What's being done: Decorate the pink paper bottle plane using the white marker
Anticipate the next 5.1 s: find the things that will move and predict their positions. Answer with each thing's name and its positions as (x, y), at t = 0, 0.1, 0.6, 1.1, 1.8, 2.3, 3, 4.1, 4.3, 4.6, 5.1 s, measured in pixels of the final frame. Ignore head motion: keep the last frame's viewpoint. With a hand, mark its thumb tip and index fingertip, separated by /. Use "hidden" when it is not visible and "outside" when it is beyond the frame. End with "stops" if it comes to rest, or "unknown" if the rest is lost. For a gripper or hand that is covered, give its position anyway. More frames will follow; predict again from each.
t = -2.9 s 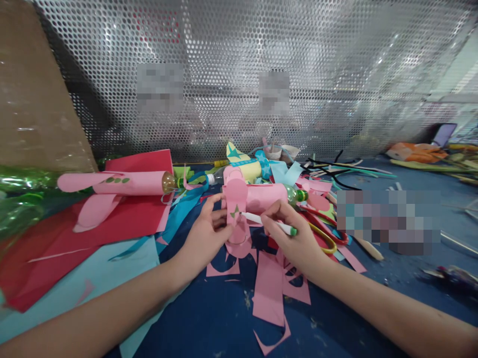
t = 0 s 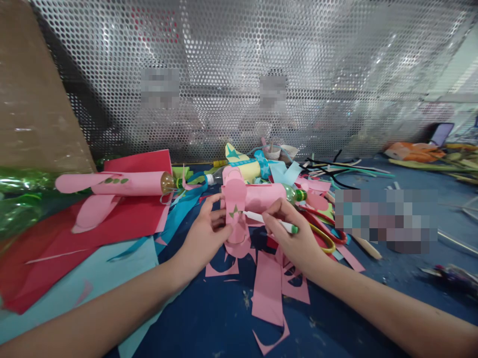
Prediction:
right hand: (264, 214)/(272, 226) (264, 214)/(272, 226) (263, 215)/(272, 226) (264, 216)/(271, 227) (264, 217)/(271, 227) (263, 217)/(272, 226) (264, 216)/(272, 227) (265, 216)/(273, 226) (264, 216)/(272, 226) (264, 214)/(271, 226) (259, 221)/(262, 225)

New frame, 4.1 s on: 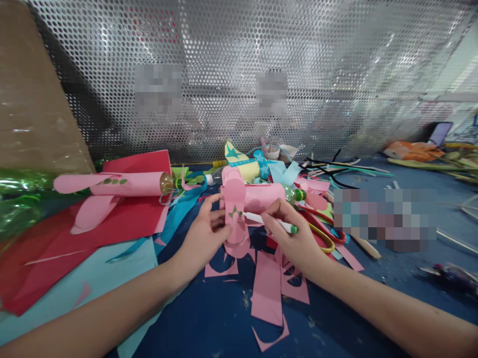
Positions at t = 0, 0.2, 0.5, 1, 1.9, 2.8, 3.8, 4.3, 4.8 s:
right hand: (265, 216)/(272, 227) (264, 216)/(271, 227) (263, 215)/(271, 226) (259, 221)/(261, 225) (256, 219)/(263, 227) (258, 218)/(264, 227) (260, 218)/(266, 226) (261, 218)/(268, 227) (257, 219)/(264, 228)

